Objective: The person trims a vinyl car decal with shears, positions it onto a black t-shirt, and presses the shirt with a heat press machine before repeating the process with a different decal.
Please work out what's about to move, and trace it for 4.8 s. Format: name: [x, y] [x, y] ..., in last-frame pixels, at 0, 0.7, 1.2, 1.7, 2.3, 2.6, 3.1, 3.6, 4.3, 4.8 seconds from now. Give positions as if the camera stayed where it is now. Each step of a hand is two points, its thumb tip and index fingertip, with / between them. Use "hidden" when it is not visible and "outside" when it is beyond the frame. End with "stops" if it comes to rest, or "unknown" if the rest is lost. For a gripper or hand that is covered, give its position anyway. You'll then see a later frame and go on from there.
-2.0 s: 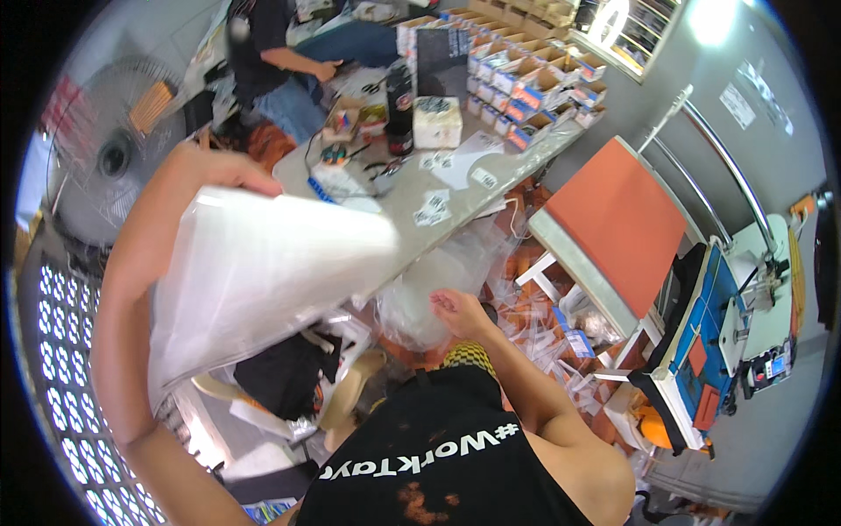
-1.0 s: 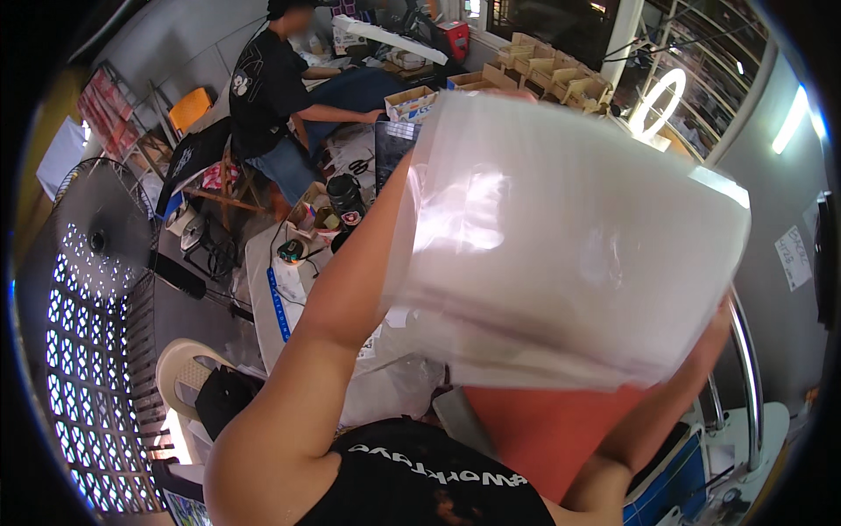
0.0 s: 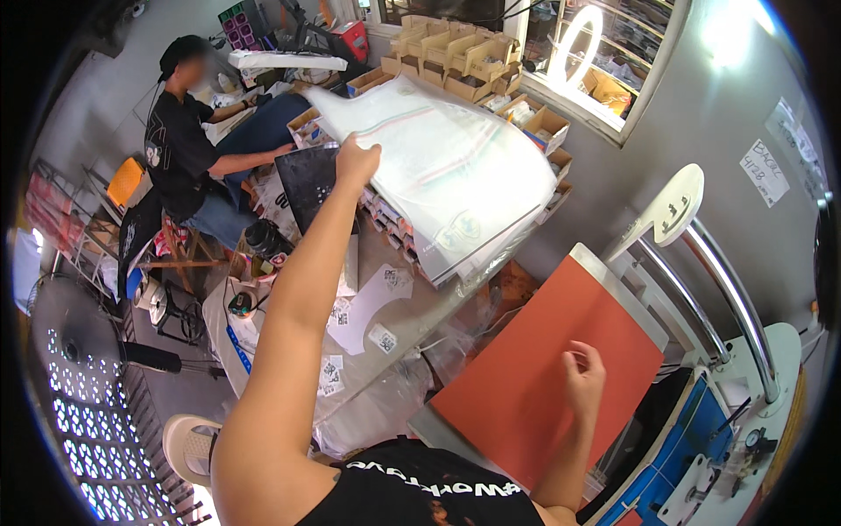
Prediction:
stack of translucent film sheets: [447, 171] [434, 156] stops
stack of folded black t-shirts: [240, 473] [240, 473] [240, 473] [248, 472] [261, 469] [251, 471] [241, 475] [256, 474] [237, 487] [254, 480]
left hand: [374, 145]/[363, 139] [282, 473]/[278, 467] [268, 517]/[273, 517] [228, 492]/[245, 486] [238, 490]/[254, 488] unknown
right hand: [569, 355]/[574, 346] [339, 420]/[332, 409] [286, 488]/[288, 481] [250, 466]/[267, 451] [264, 447]/[275, 448] [260, 456]/[266, 453] [243, 477]/[256, 466] [263, 460]/[269, 451] [247, 478]/[248, 463] [244, 445]/[248, 448]

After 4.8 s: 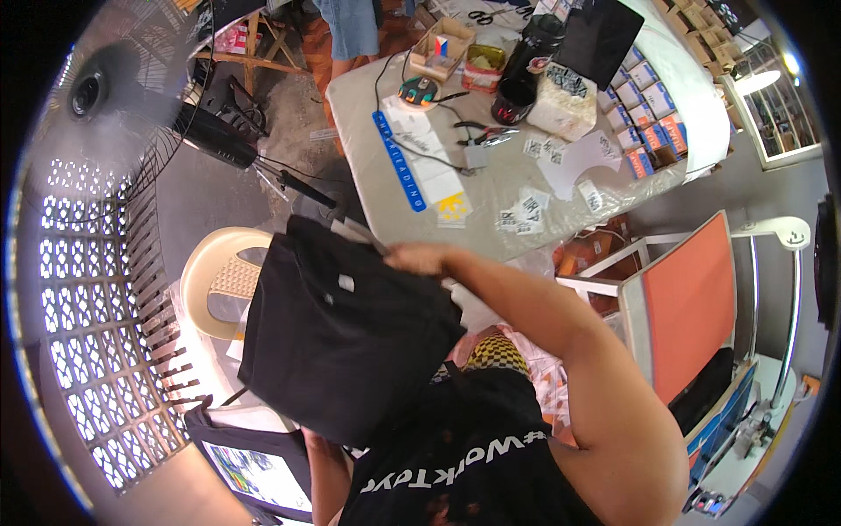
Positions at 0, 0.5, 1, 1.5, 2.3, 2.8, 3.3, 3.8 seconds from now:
stack of folded black t-shirts: [344, 331] [421, 210] [439, 210] [447, 193] stops
plain black t-shirt: hidden hidden hidden hidden hidden hidden [614, 299] [654, 522]
right hand: [376, 275]/[366, 281] [416, 121]/[418, 117] [503, 209]/[506, 196] [603, 203]/[601, 200] [623, 28]/[632, 18] [525, 269]/[522, 264] [620, 317]/[652, 263] outside/[692, 508]

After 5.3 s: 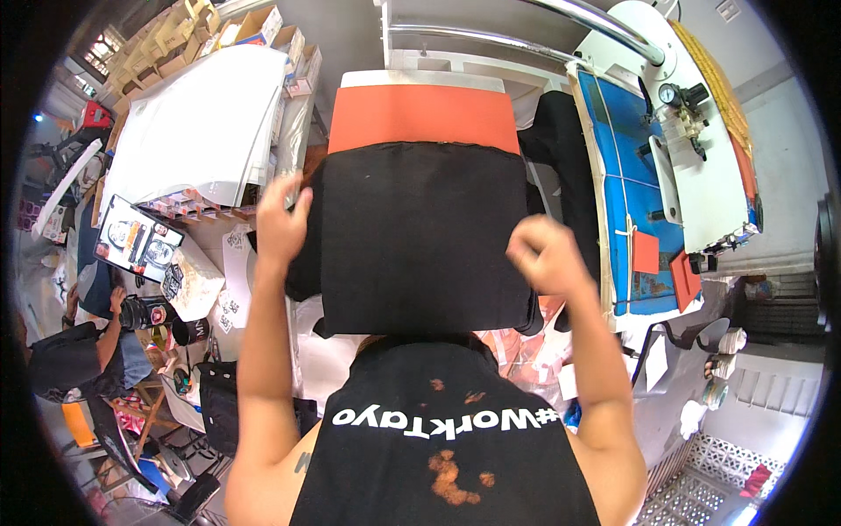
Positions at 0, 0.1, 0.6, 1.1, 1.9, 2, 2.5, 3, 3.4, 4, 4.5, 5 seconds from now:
plain black t-shirt: [423, 239] [424, 238] [420, 244] [421, 264] [422, 255] [422, 255] [428, 263] [424, 263] stops
left hand: [307, 193]/[295, 176] [318, 242]/[313, 241] [282, 253]/[284, 251] [284, 289]/[264, 285] [383, 185]/[380, 182] [383, 191]/[385, 183] [347, 213]/[327, 205] [323, 219]/[315, 217] [305, 220]/[303, 215] [308, 197]/[306, 201] [318, 211]/[313, 201] [338, 191]/[334, 193]
right hand: [518, 252]/[521, 246] [521, 270]/[527, 269] [567, 283]/[563, 282] [551, 290]/[560, 285] [532, 184]/[537, 191] [532, 189]/[535, 192] [537, 196]/[543, 197] [536, 197]/[544, 200] [543, 203]/[549, 207] [536, 199]/[541, 197] [478, 186]/[483, 179] [481, 183]/[487, 184]

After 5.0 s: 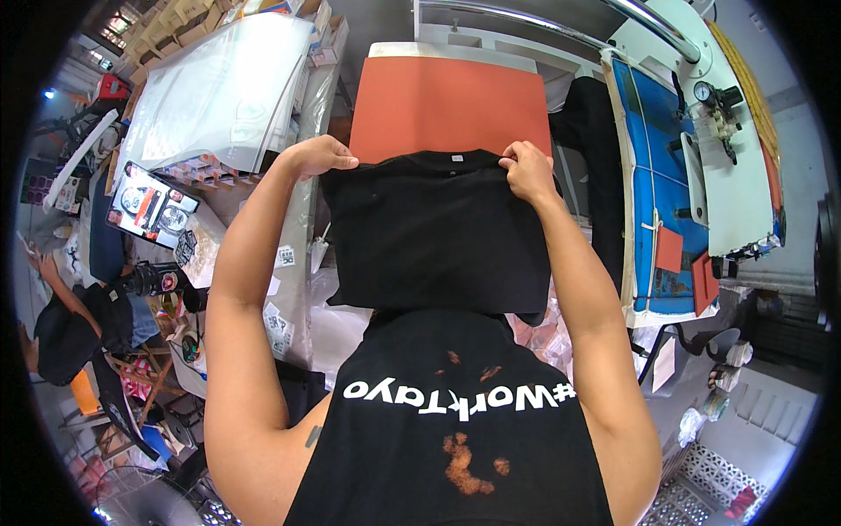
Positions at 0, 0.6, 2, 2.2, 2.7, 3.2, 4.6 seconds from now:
plain black t-shirt: [438, 234] [439, 230] [476, 229] [476, 229] [476, 229] [452, 230] [456, 235]
small red rubber pad: [669, 250] [669, 250] [669, 250] [669, 250] [683, 261] [421, 132] hidden
left hand: [358, 160]/[354, 162] [353, 188]/[366, 179] [311, 224]/[310, 218] [321, 237]/[318, 230] [353, 196]/[348, 180] [410, 128]/[409, 120] [440, 156]/[434, 148]
right hand: [505, 161]/[511, 161] [511, 156]/[521, 159] [308, 293]/[300, 270] [575, 216]/[593, 202] [676, 260]/[688, 251] [481, 162]/[483, 147] [487, 164]/[489, 158]

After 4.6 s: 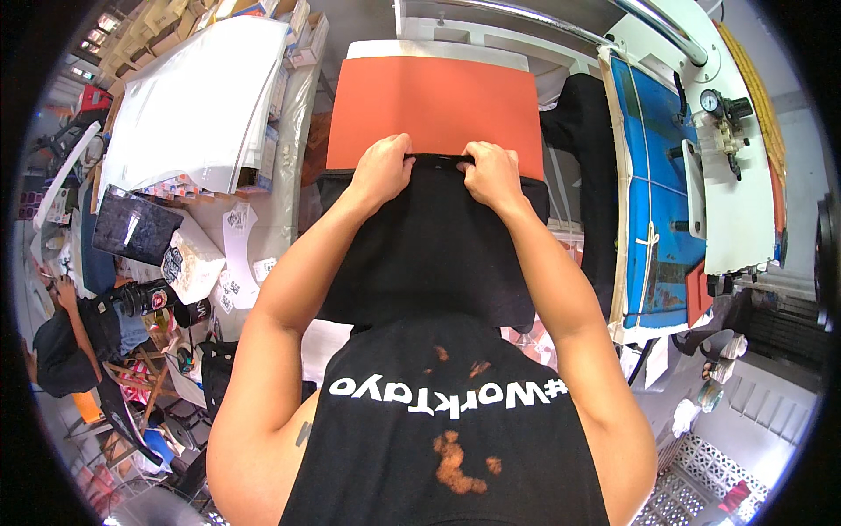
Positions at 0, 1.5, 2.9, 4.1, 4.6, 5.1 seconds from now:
left hand: [413, 160]/[406, 152] [310, 248]/[305, 235] [235, 223]/[228, 214] [423, 211]/[428, 187] stops
right hand: [465, 166]/[467, 160] [419, 203]/[429, 170] [426, 201]/[439, 167] [451, 199]/[462, 179] [446, 222]/[455, 194] [446, 217]/[455, 193]

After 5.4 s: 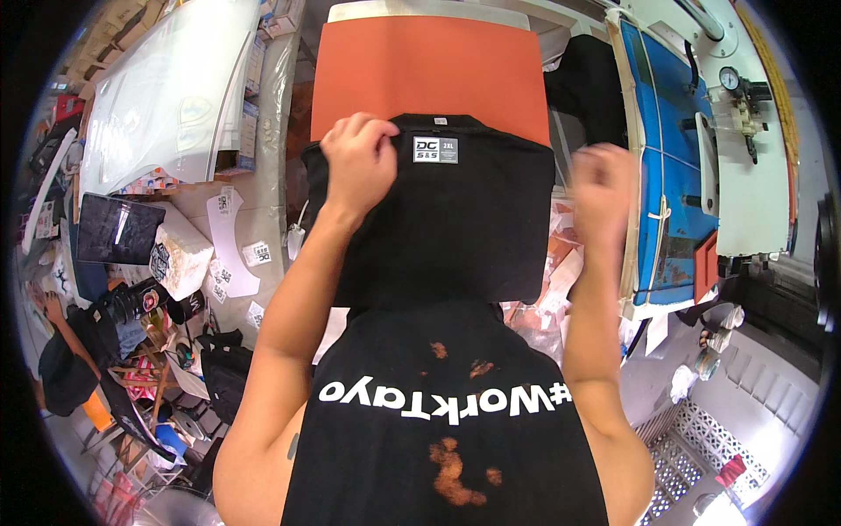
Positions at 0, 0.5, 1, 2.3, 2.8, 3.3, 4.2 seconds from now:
blue and white heat press head: [703, 158] [702, 161] [615, 161] [420, 133] [420, 133] [420, 133] hidden
black t-shirt with green car print: [594, 105] [594, 105] hidden [639, 185] [690, 430] outside [540, 477]
left hand: [385, 142]/[389, 137] [293, 243]/[291, 240] [303, 301]/[303, 297] [555, 274]/[551, 265] [585, 458]/[601, 430] outside [579, 449]/[585, 450]
right hand: [595, 165]/[602, 162] [726, 244]/[721, 255] [651, 252]/[692, 249] [680, 267]/[669, 259] unknown

